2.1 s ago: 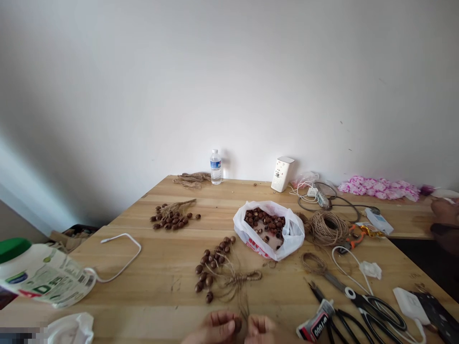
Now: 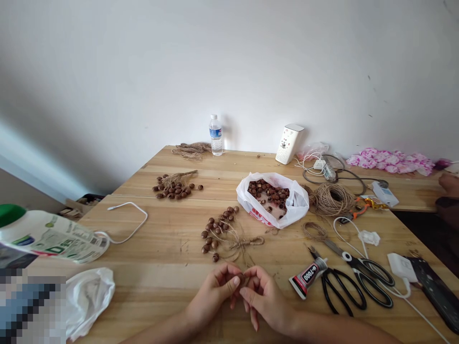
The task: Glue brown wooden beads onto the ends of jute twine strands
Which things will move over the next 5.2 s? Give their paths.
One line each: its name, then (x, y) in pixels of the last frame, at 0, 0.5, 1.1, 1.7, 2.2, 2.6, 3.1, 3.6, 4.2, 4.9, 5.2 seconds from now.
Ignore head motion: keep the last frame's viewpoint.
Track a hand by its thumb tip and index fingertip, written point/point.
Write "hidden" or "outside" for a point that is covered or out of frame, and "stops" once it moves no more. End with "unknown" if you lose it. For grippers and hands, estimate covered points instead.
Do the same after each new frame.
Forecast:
left hand: (241, 277)/(239, 278) (243, 282)/(239, 275) (243, 285)/(239, 283) (242, 286)/(237, 285) (240, 277)/(235, 277) (237, 270)/(234, 273) stops
right hand: (242, 287)/(242, 281) (245, 281)/(244, 278) (243, 287)/(242, 281) (243, 289)/(242, 282) (245, 289)/(240, 282) (246, 293)/(239, 278) stops

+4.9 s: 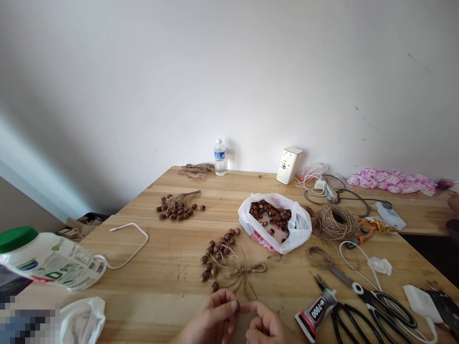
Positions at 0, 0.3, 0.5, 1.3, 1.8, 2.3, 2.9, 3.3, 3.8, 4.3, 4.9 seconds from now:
round brown wooden bead: (237, 309) (237, 308) (237, 309) (237, 308) (237, 308) (237, 308) (237, 308) (237, 309) (237, 308) (231, 302) (230, 298)

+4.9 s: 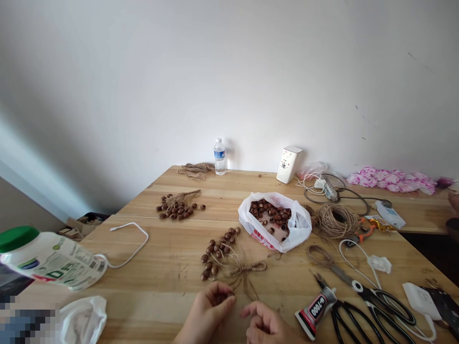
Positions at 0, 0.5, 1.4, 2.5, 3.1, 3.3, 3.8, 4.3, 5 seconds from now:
round brown wooden bead: (231, 296) (233, 304) (233, 305) (222, 302) (222, 305) (221, 306) (219, 303) (219, 304) (229, 288)
left hand: (239, 299)/(233, 298) (240, 303)/(231, 303) (240, 304)/(232, 303) (238, 300)/(234, 279) (238, 299)/(233, 280) (236, 299)/(232, 280) (235, 298)/(231, 280) (234, 299)/(230, 280) (230, 293)/(227, 273)

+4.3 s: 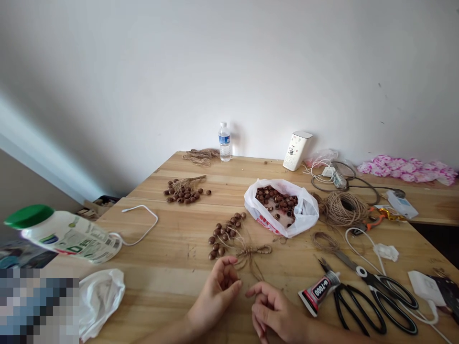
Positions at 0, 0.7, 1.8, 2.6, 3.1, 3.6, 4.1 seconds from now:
round brown wooden bead: (227, 282) (236, 268) (237, 273) hidden hidden hidden (228, 275)
left hand: (242, 278)/(237, 262) (237, 273)/(234, 255) (238, 275)/(240, 259) (229, 274)/(240, 265) (225, 281)/(239, 265) (227, 281)/(240, 270) (241, 333)/(256, 343)
right hand: (253, 307)/(249, 300) (252, 308)/(249, 300) (253, 306)/(249, 301) (282, 216)/(277, 209) (280, 205)/(280, 203) (284, 207)/(285, 203) (286, 206)/(284, 207)

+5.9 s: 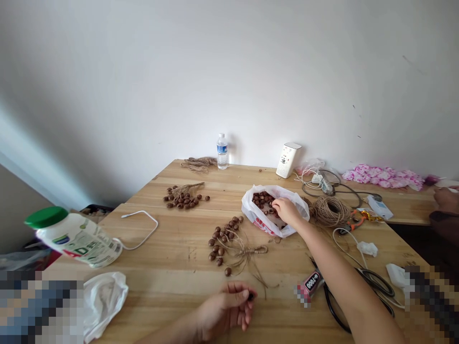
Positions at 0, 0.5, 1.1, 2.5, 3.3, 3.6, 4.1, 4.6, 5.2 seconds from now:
hollow brown bead half: (251, 296) (247, 280) (248, 289) (244, 288) (251, 293) (251, 292) (253, 303) (249, 286) (249, 285)
hollow brown bead half: hidden (260, 279) (253, 289) (248, 288) (255, 292) (254, 292) (263, 293) (273, 255) (273, 255)
left hand: (250, 291)/(254, 293) (245, 284)/(251, 278) (249, 294)/(248, 285) (244, 297)/(245, 289) (250, 297)/(250, 300) (252, 295)/(254, 291) (254, 306)/(251, 302) (246, 281)/(253, 281) (246, 289)/(250, 277)
right hand: (274, 204)/(271, 206) (258, 288)/(252, 277) (251, 294)/(240, 282) (254, 293)/(244, 284) (259, 291)/(248, 289) (256, 299)/(249, 296) (266, 291)/(257, 293) (284, 253)/(276, 251) (314, 273)/(306, 278)

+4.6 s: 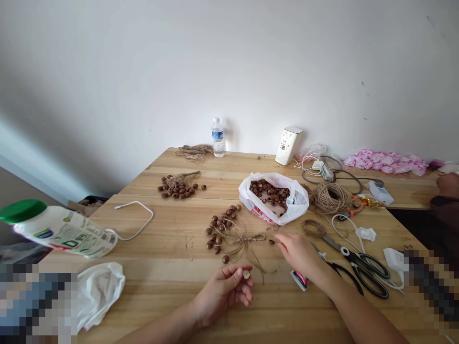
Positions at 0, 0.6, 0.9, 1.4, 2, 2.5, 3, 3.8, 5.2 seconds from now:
B-7000 glue tube: (301, 277) (303, 268) (275, 238) (265, 242) (262, 247) stops
left hand: (244, 269)/(251, 269) (244, 278)/(248, 265) (244, 276)/(249, 268) (243, 274)/(248, 269) (244, 276)/(248, 272) (244, 277)/(248, 272) stops
right hand: (283, 242)/(275, 239) (313, 260)/(305, 264) (274, 248)/(271, 239) (260, 253)/(256, 244) (256, 260)/(250, 253) (257, 258)/(252, 251) (257, 259)/(252, 250) stops

